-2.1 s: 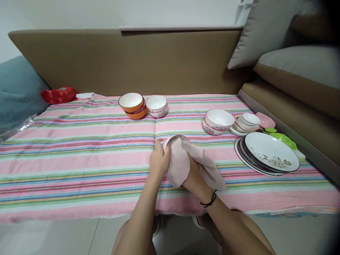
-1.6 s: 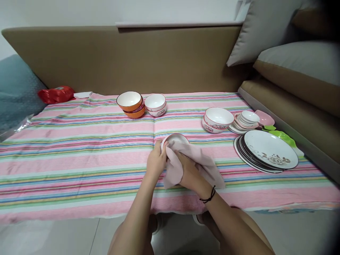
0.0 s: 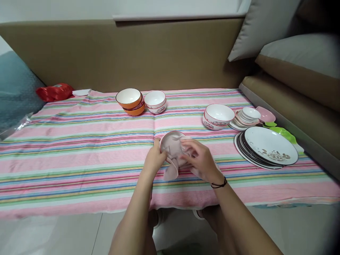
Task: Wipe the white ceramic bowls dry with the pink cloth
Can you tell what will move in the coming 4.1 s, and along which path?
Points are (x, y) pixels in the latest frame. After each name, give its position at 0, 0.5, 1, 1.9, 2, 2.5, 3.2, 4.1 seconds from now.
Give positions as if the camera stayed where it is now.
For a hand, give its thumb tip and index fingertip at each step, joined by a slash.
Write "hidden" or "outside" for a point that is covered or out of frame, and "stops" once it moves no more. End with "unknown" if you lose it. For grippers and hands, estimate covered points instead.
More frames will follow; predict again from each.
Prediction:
pink cloth: (186, 156) (191, 155) (189, 154) (187, 155) (187, 155) (190, 155) (190, 150) (190, 150)
left hand: (164, 153)/(165, 143) (164, 155)/(165, 143) (164, 155)/(166, 143) (165, 155)/(166, 141) (165, 155)/(166, 141) (166, 153)/(166, 140) (165, 153)/(165, 141) (171, 149)/(165, 138)
right hand: (180, 156)/(181, 144) (205, 139)/(203, 139) (196, 141)/(195, 133) (186, 145)/(183, 132) (186, 145)/(181, 136) (179, 149)/(176, 137) (177, 153)/(172, 154) (185, 156)/(176, 153)

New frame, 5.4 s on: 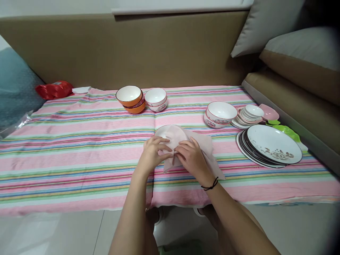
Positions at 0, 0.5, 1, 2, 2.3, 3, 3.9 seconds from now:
white ceramic bowl with red rim: (171, 137) (170, 138) (173, 139) (177, 139) stops
left hand: (172, 154)/(172, 152) (155, 142)/(158, 142) (162, 141)/(161, 137) (172, 147)/(171, 135) (171, 145)/(170, 133) stops
right hand: (178, 152)/(174, 153) (180, 153)/(173, 152) (174, 159)/(171, 160) (173, 165)/(176, 146) (174, 162)/(172, 160) (180, 161)/(172, 155) (174, 158)/(174, 161)

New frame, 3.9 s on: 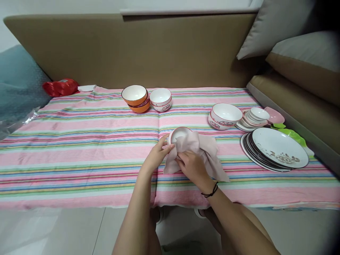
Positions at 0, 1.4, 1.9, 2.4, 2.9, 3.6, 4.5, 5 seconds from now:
left hand: (175, 145)/(172, 135) (176, 146)/(173, 135) (177, 146)/(170, 134) (177, 140)/(170, 133) (175, 139)/(170, 134) (173, 138)/(170, 133) (177, 143)/(170, 132) (176, 144)/(167, 132)
right hand: (178, 158)/(177, 161) (186, 159)/(180, 153) (185, 158)/(177, 152) (182, 155)/(179, 155) (185, 159)/(177, 151) (182, 160)/(176, 153) (176, 163)/(169, 157) (180, 158)/(173, 151)

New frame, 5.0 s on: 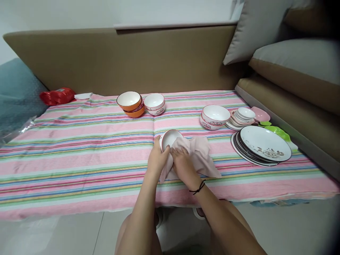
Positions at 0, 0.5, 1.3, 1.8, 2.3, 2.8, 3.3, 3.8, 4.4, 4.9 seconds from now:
left hand: (169, 145)/(161, 135) (168, 146)/(160, 136) (167, 148)/(158, 138) (168, 149)/(159, 138) (166, 147)/(158, 137) (167, 146)/(158, 138) (167, 146)/(159, 136) (168, 146)/(164, 138) (156, 140)/(156, 144) (165, 149)/(160, 145)
right hand: (174, 159)/(168, 153) (174, 163)/(169, 149) (174, 162)/(169, 155) (175, 164)/(170, 150) (172, 165)/(164, 161) (173, 164)/(167, 165) (174, 161)/(168, 152) (170, 164)/(163, 161) (175, 160)/(170, 165) (170, 165)/(165, 164)

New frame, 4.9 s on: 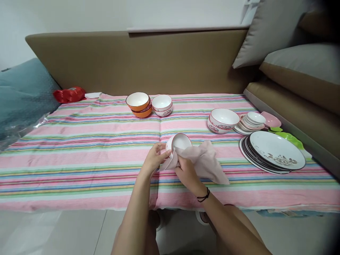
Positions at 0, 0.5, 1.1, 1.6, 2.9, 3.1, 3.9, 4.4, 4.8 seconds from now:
left hand: (174, 150)/(167, 145) (175, 149)/(168, 141) (173, 147)/(170, 142) (174, 146)/(171, 144) (175, 141)/(173, 146) (174, 140)/(174, 142) (175, 139)/(175, 141) unknown
right hand: (177, 166)/(172, 165) (181, 163)/(175, 157) (178, 166)/(170, 161) (178, 165)/(172, 163) (187, 164)/(179, 158) (184, 161)/(180, 163) (183, 164)/(178, 166) (188, 169)/(178, 168) (183, 161)/(180, 162)

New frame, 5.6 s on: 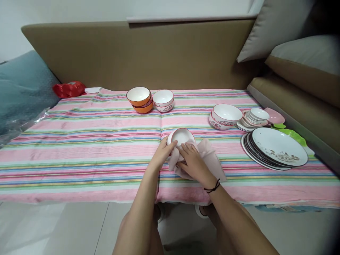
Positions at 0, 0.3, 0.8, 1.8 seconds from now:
right hand: (179, 161)/(176, 148) (180, 160)/(177, 163) (184, 159)/(178, 154) (178, 160)/(178, 163)

